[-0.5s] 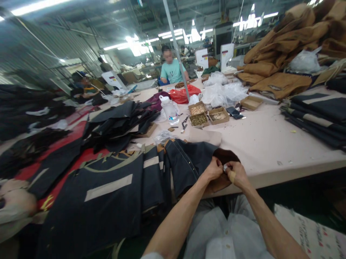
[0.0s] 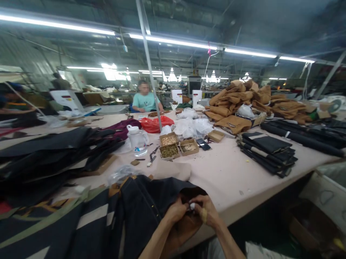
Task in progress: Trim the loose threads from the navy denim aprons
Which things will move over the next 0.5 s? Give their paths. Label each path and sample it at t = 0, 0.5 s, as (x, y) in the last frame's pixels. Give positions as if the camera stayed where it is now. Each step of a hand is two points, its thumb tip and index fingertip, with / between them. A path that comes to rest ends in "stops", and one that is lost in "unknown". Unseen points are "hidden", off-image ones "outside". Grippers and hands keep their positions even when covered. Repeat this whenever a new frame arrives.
navy denim apron with tan lining: (159, 212) (166, 215)
right hand: (194, 206)/(190, 204) (199, 211)/(198, 213)

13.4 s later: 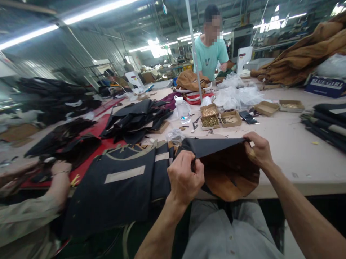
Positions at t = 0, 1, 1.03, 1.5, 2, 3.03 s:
navy denim apron with tan lining: (217, 160) (223, 177) (223, 177) (229, 185) (227, 160) (228, 162)
left hand: (197, 161)/(197, 163) (206, 199)/(203, 200) (207, 198)/(204, 199) (215, 189)/(213, 191) (235, 171)/(234, 166) (227, 171)/(222, 156)
right hand: (246, 144)/(242, 141) (267, 164)/(260, 152) (262, 165)/(254, 154) (231, 182)/(225, 178) (266, 158)/(269, 155) (242, 147)/(244, 148)

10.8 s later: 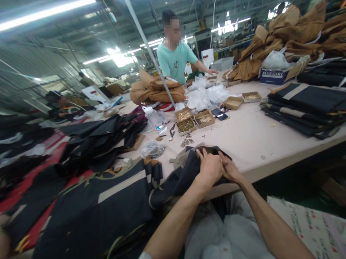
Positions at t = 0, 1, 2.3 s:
left hand: (222, 163)/(217, 159) (215, 168)/(215, 165) (216, 162)/(214, 158)

